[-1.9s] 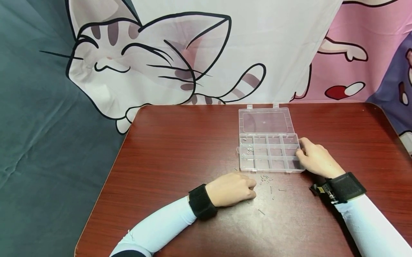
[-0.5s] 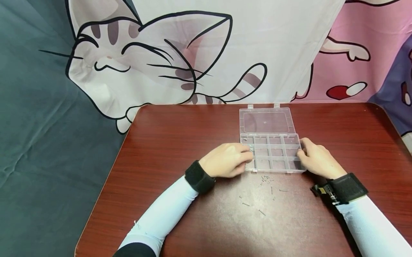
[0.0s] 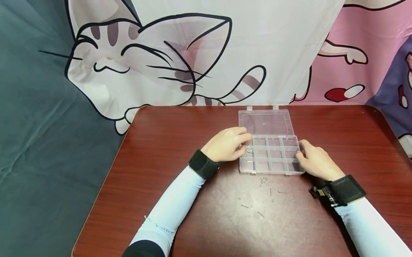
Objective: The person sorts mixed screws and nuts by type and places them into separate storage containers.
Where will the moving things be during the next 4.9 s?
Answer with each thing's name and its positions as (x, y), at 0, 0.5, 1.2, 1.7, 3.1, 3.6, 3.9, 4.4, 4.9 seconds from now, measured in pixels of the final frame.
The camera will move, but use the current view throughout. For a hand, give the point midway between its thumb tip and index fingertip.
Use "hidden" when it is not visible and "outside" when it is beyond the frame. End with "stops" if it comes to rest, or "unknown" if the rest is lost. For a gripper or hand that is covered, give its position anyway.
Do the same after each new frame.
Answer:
left hand: (239, 144) (240, 145) (252, 153) (241, 181) (234, 196) (235, 183) (233, 166) (235, 153) (248, 162)

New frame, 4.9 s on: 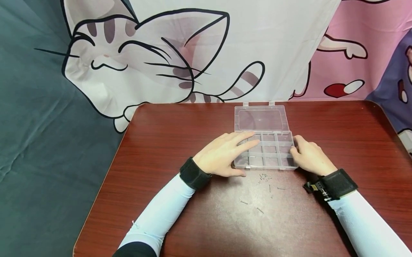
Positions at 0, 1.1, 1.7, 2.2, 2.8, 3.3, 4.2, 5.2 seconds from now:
left hand: (247, 159) (255, 182) (253, 183) (247, 171) (234, 152) (251, 156) (257, 177) (257, 181)

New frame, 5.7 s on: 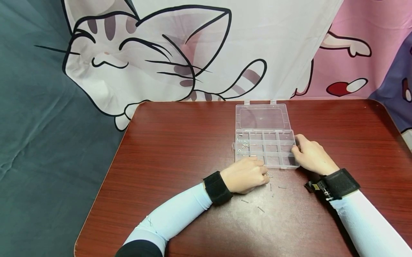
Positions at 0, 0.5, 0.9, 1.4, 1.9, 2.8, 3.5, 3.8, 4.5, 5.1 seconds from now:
left hand: (256, 181) (254, 175) (242, 159) (233, 147) (234, 147) (261, 165) (267, 178) (268, 180) (266, 182) (263, 185)

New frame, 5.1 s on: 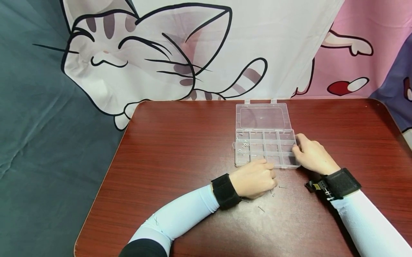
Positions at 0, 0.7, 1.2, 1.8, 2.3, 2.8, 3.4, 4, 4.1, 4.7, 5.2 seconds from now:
left hand: (264, 185) (258, 173) (239, 149) (235, 145) (254, 149) (263, 161) (268, 177) (268, 176) (268, 176) (265, 176) (259, 169)

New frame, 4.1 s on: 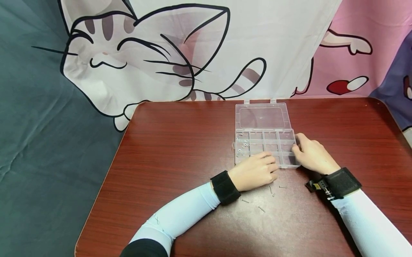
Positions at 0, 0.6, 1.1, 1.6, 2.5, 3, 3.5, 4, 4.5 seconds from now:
left hand: (268, 176) (265, 176) (259, 169) (242, 150) (235, 144) (252, 147) (260, 163) (262, 175) (263, 178)

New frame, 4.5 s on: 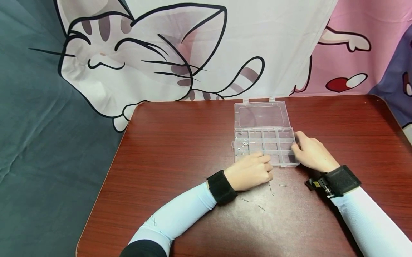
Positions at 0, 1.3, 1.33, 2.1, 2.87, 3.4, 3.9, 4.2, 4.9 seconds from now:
left hand: (262, 177) (248, 161) (247, 160) (233, 146) (249, 143) (233, 136) (228, 137) (230, 140) (229, 135)

